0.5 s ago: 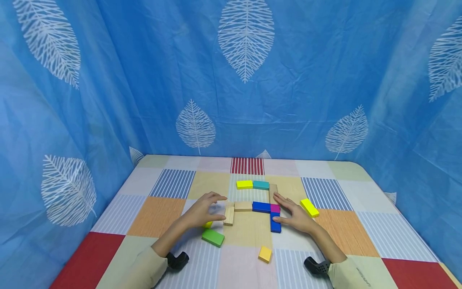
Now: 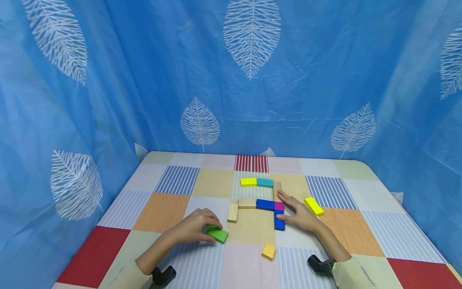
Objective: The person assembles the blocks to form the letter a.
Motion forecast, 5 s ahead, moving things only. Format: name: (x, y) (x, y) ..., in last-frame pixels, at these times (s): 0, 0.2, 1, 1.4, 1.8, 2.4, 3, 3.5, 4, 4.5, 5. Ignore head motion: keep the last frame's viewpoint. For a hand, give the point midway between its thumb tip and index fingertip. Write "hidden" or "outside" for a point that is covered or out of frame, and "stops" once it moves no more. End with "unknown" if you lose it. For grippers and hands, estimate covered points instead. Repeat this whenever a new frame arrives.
green rectangular block: (217, 234) (218, 235) (239, 238) (239, 237) (240, 233) (240, 232) (241, 234) (242, 231) stops
yellow rectangular block: (206, 214) (206, 214) (206, 214) (206, 214) (206, 214) (206, 214) (206, 214) (206, 214) (206, 214) (208, 213) (229, 208)
left hand: (221, 238) (223, 239) (241, 240) (236, 236) (238, 231) (239, 231) (240, 232) (241, 230) (222, 215) (210, 220) (232, 214)

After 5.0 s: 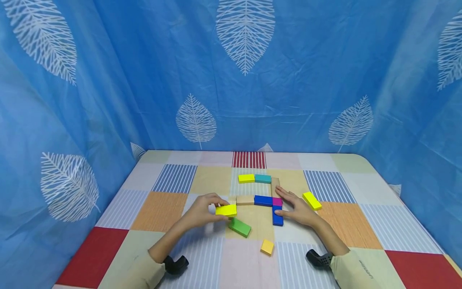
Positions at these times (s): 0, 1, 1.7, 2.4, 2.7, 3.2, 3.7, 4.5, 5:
yellow rectangular block: (226, 210) (262, 228) (263, 230) stops
left hand: (230, 213) (267, 231) (246, 228) (243, 225) (244, 226) (256, 232) (259, 234) (258, 226) (237, 207)

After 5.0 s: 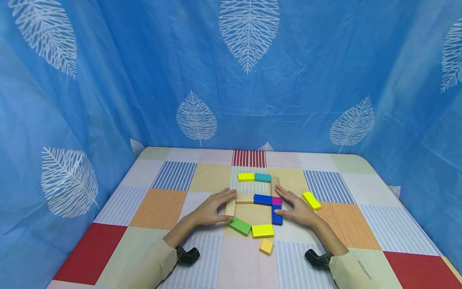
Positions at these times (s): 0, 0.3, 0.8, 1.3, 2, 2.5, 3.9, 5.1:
right hand: (277, 200) (277, 200) (280, 197) (271, 221) (247, 230) (247, 231) (246, 233) (257, 233)

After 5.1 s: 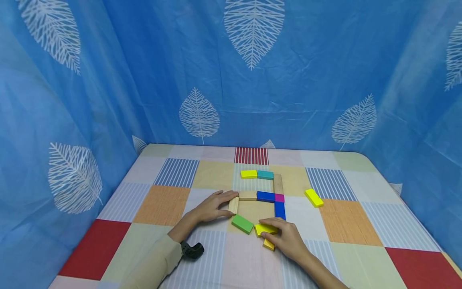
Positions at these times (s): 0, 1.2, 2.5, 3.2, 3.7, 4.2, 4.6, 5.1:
small orange square block: (269, 245) (269, 245) (282, 227) stops
right hand: (261, 229) (268, 229) (287, 230) (273, 230) (277, 221) (282, 207) stops

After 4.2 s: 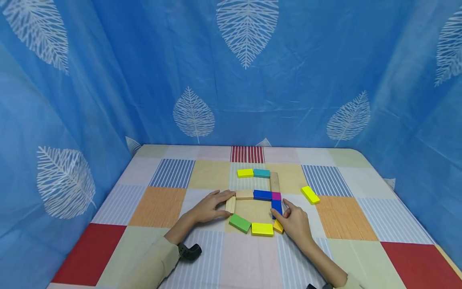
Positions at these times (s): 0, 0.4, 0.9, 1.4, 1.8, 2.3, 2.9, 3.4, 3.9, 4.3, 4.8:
right hand: (280, 206) (280, 206) (279, 208) (280, 208) (281, 207) (281, 207) (281, 206) (288, 230) (285, 231) stops

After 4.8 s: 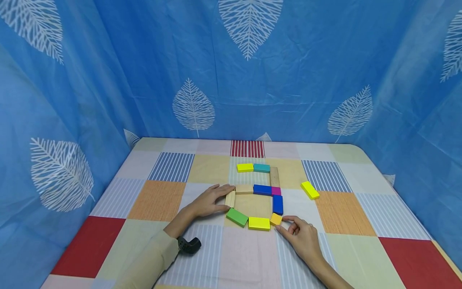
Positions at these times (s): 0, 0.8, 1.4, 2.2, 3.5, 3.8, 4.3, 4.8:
right hand: (282, 225) (281, 223) (282, 223) (268, 221) (266, 224) (266, 224) (269, 221) (287, 208)

